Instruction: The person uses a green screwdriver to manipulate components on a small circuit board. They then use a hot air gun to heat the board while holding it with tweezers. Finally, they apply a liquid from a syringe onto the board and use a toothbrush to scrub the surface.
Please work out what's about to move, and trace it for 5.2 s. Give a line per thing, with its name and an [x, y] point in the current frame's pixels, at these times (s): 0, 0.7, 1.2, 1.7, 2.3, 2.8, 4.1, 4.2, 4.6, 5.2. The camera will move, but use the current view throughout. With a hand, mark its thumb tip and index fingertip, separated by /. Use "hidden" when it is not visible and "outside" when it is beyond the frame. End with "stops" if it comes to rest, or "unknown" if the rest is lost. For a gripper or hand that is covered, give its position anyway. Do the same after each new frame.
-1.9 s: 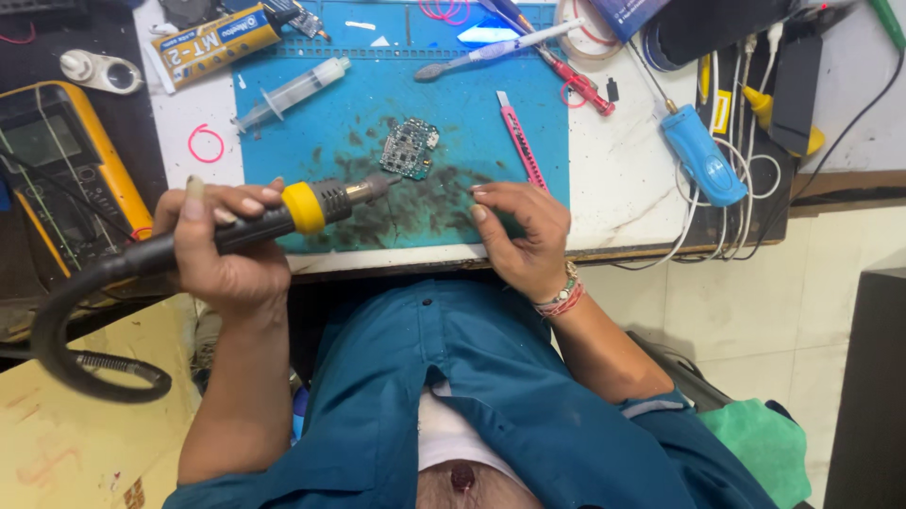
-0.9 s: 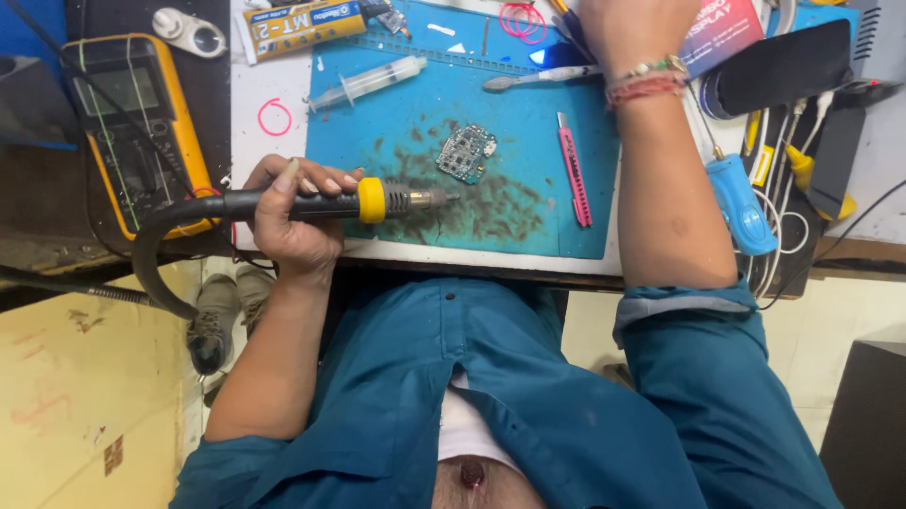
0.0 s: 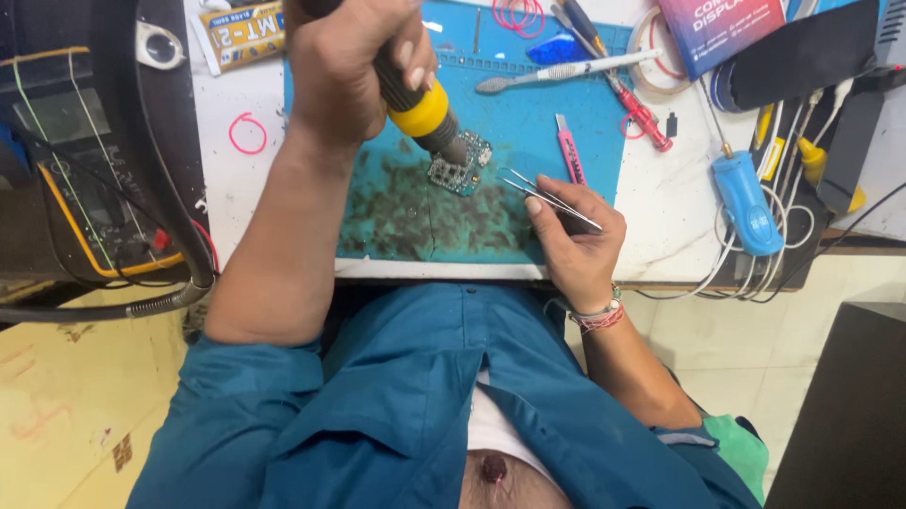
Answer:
black and yellow hot air gun: [402, 91] [415, 78] [383, 88] [390, 70] [434, 70] [435, 68] [438, 87] stops
metal tweezers: [555, 202] [536, 196] [530, 184] [541, 183] [555, 193] [549, 193] stops
left hand: outside/[396, 40] outside/[425, 18] [371, 4]/[351, 48] outside/[348, 27] outside/[408, 4] outside/[435, 19] [457, 3]/[445, 39] [457, 4]/[445, 41] [454, 8]/[445, 48] [458, 9]/[449, 51]
right hand: [533, 203]/[540, 181] [514, 194]/[521, 183] [511, 185]/[520, 171] [523, 184]/[529, 174] [529, 191]/[538, 181] [529, 190]/[534, 180] stops

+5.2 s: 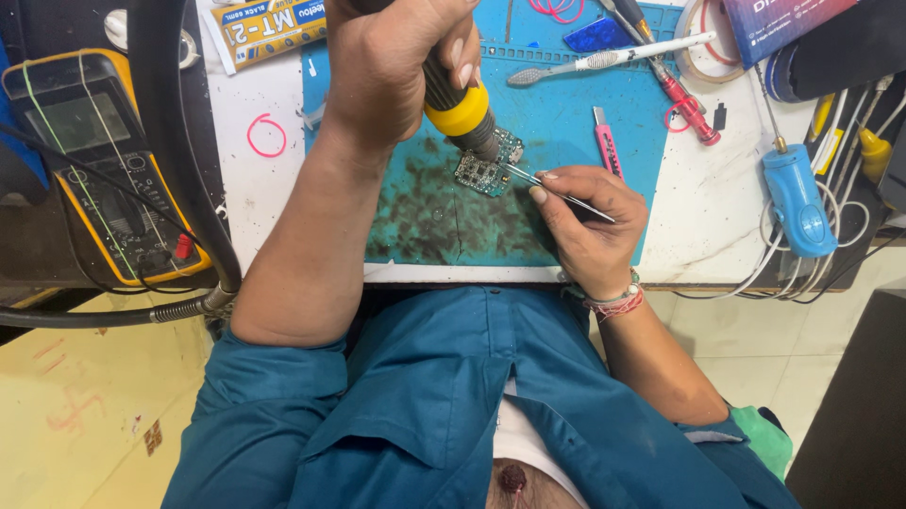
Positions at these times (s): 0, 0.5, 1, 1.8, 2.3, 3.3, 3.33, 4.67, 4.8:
black and yellow hot air gun: [442, 86] [441, 87] [442, 88] [442, 89] [443, 90] [446, 98] [446, 98] [455, 107] [455, 107]
left hand: outside/[457, 41] outside/[459, 39] outside/[451, 47] [461, 3]/[452, 49] [463, 13]/[453, 55] [474, 5]/[467, 62] [477, 7]/[470, 60] [488, 22]/[491, 57] [489, 19]/[489, 62]

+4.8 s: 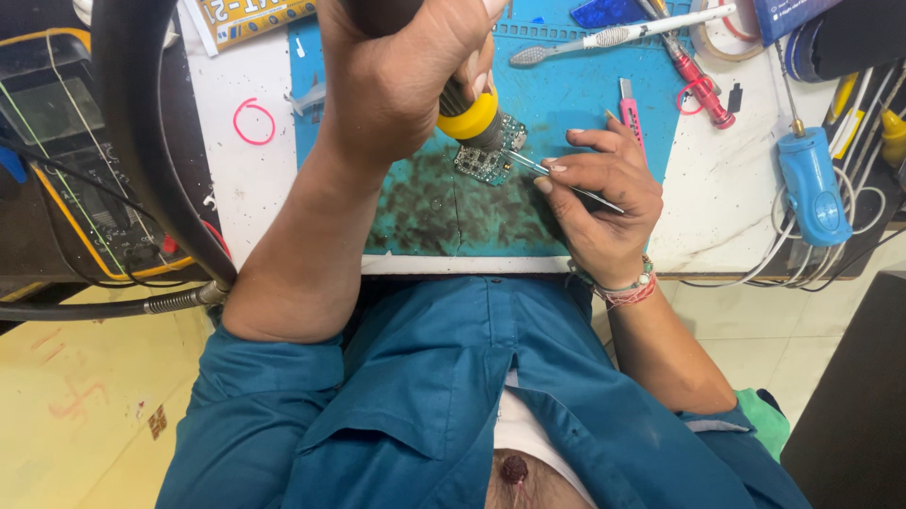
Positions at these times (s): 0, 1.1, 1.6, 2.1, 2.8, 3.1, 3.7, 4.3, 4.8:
black and yellow hot air gun: [452, 92] [450, 94] [437, 87] [429, 83] [390, 125] outside outside outside hidden
metal tweezers: [568, 182] [568, 183] [580, 179] [598, 164] [600, 159] [604, 164] [613, 174] [615, 159] [595, 169]
left hand: outside/[488, 42] outside/[501, 38] outside/[460, 45] outside/[455, 35] [320, 55]/[351, 85] outside outside [381, 259]/[362, 247] [484, 203]/[452, 158]
right hand: [543, 182]/[553, 175] [542, 182]/[553, 173] [554, 175]/[568, 168] [575, 162]/[591, 153] [578, 154]/[594, 142] [584, 162]/[601, 149] [591, 168]/[608, 157] [598, 154]/[606, 137] [582, 165]/[593, 150]

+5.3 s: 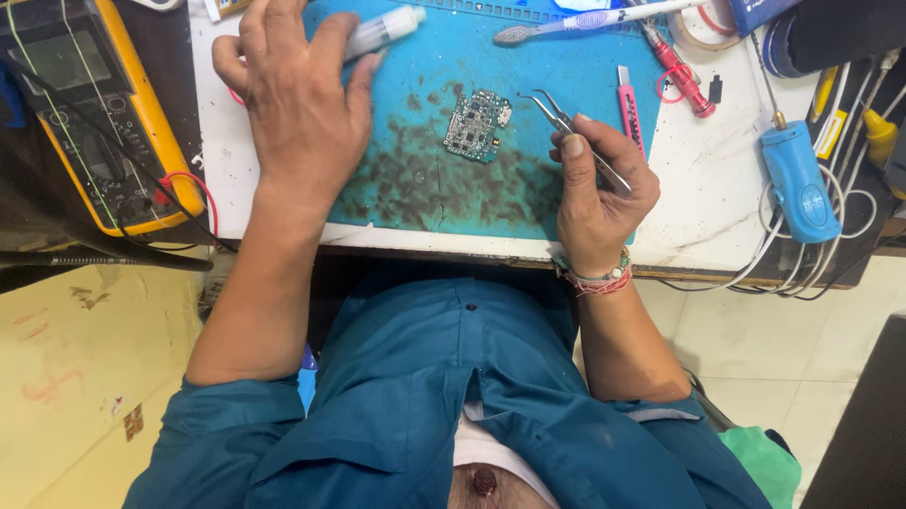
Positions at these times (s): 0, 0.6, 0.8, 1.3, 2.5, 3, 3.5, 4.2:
metal tweezers: [580, 141] [590, 161] [567, 159] [559, 164] [553, 163] [554, 163] [568, 150] [543, 165]
clear plastic syringe: [365, 37] [418, 132] [423, 134] [431, 137] [429, 139] [431, 138] [381, 88] [351, 82]
left hand: [367, 66]/[347, 27] [417, 145]/[415, 109] [420, 147]/[419, 114] [424, 149]/[426, 117] [424, 152]/[425, 121] [424, 150]/[425, 121] [384, 108]/[373, 71] [461, 174]/[449, 147]
right hand: [571, 138]/[582, 120] [574, 153]/[586, 137] [556, 157]/[561, 138] [543, 160]/[547, 143] [536, 162]/[541, 145] [537, 161]/[542, 144] [551, 154]/[555, 131] [523, 165]/[529, 151]

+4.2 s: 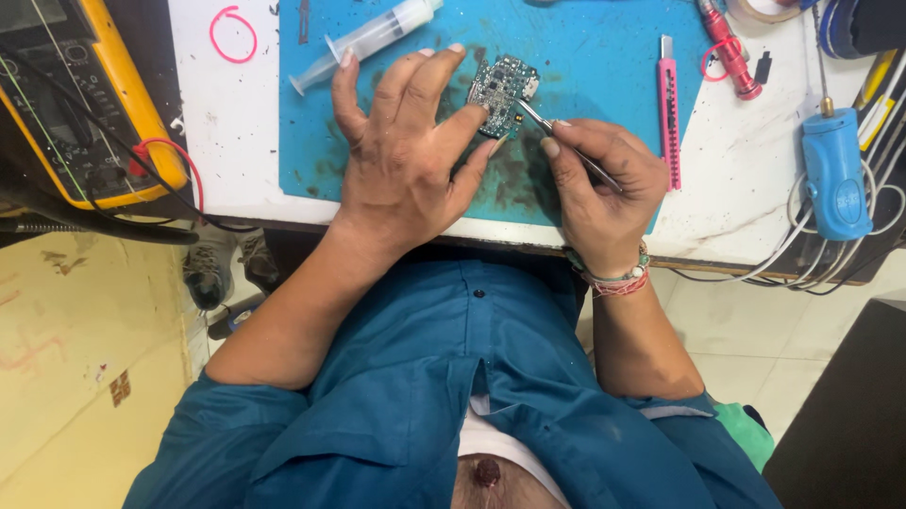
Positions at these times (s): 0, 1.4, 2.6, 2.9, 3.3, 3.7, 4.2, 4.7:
metal tweezers: [569, 144] [571, 146] [701, 119] [734, 113] stops
white toothbrush: outside outside outside outside [579, 115] [544, 125] stops
left hand: [483, 150]/[472, 121] [481, 152]/[472, 120] [493, 141]/[457, 65] [494, 151]/[464, 70] [491, 150]/[464, 74] stops
right hand: [552, 143]/[560, 128] [552, 143]/[561, 128] [690, 89]/[700, 61] outside [579, 138]/[578, 101] [570, 159]/[548, 133] [572, 167]/[546, 140] [559, 156]/[533, 129]

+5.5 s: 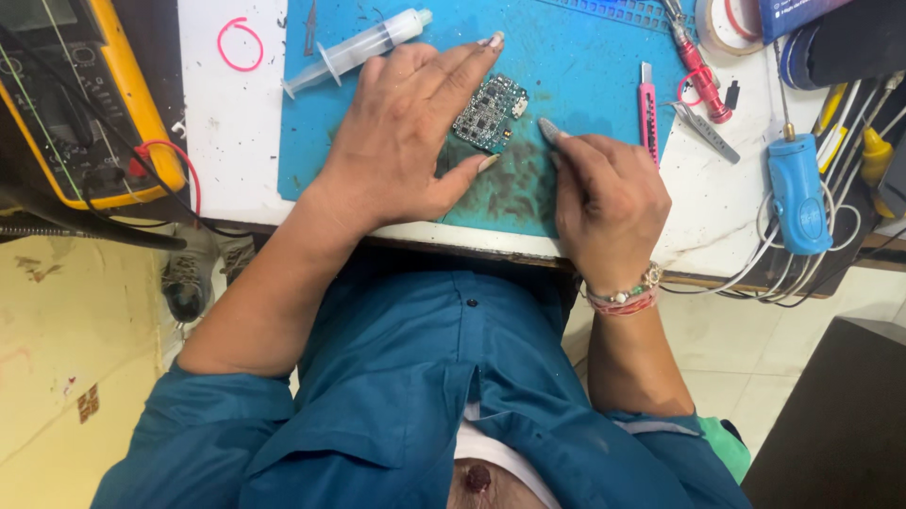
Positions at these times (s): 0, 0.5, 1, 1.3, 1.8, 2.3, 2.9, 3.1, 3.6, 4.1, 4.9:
white toothbrush: [561, 139] [518, 118] [511, 123] [511, 129] [508, 125] [529, 156] [528, 136] [515, 137] [497, 131] stops
small circuit board: [490, 113] [487, 108] [484, 119] [484, 120] [489, 119] [486, 124] [478, 123] stops
left hand: [482, 162]/[491, 36] [475, 157]/[484, 25] [482, 165]/[482, 16] [482, 167]/[478, 18] [483, 166]/[492, 17] [485, 169]/[498, 31] [479, 168]/[457, 84] [472, 170]/[460, 82] stops
right hand: [562, 158]/[563, 140] [529, 144]/[512, 120] [528, 155]/[507, 126] [532, 161]/[509, 132] [529, 160]/[507, 133] [551, 175]/[526, 151] [537, 159]/[532, 136] [528, 167]/[517, 139] [513, 183]/[490, 132] stops

